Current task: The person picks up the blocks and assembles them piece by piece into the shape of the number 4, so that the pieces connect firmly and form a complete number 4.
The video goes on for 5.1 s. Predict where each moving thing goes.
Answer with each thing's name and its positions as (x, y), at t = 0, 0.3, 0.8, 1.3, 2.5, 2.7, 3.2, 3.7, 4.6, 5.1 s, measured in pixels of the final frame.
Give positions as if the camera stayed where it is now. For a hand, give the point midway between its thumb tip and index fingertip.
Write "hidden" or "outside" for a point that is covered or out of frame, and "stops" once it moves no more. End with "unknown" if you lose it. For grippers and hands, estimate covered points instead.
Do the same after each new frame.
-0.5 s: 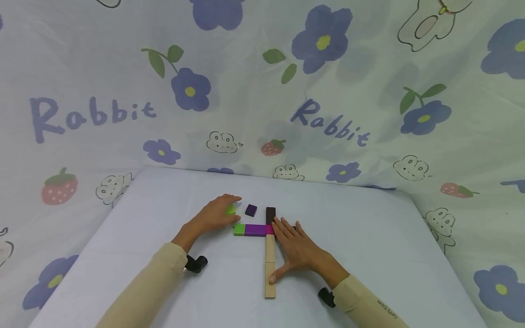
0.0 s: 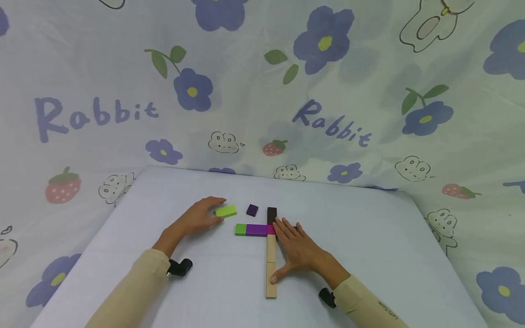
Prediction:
lime green rectangular block: (226, 211) (226, 211) (226, 211) (229, 214) (235, 210) (239, 209) (243, 212) stops
left hand: (214, 211) (211, 211) (211, 210) (219, 213) (225, 211) (229, 211) (234, 213) stops

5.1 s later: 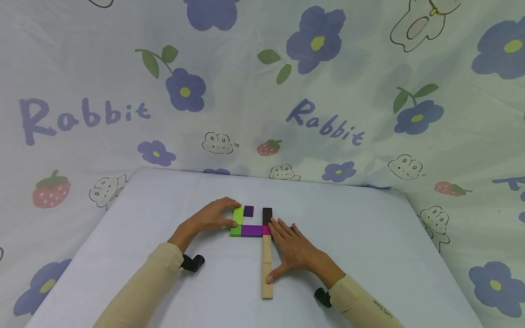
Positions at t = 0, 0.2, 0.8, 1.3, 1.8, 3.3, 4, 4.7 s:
small dark purple square block: (249, 211) (249, 211) (249, 211) (249, 211) (249, 209) (240, 199) stops
left hand: (229, 217) (229, 217) (232, 213) (240, 209) (243, 211) (233, 201) stops

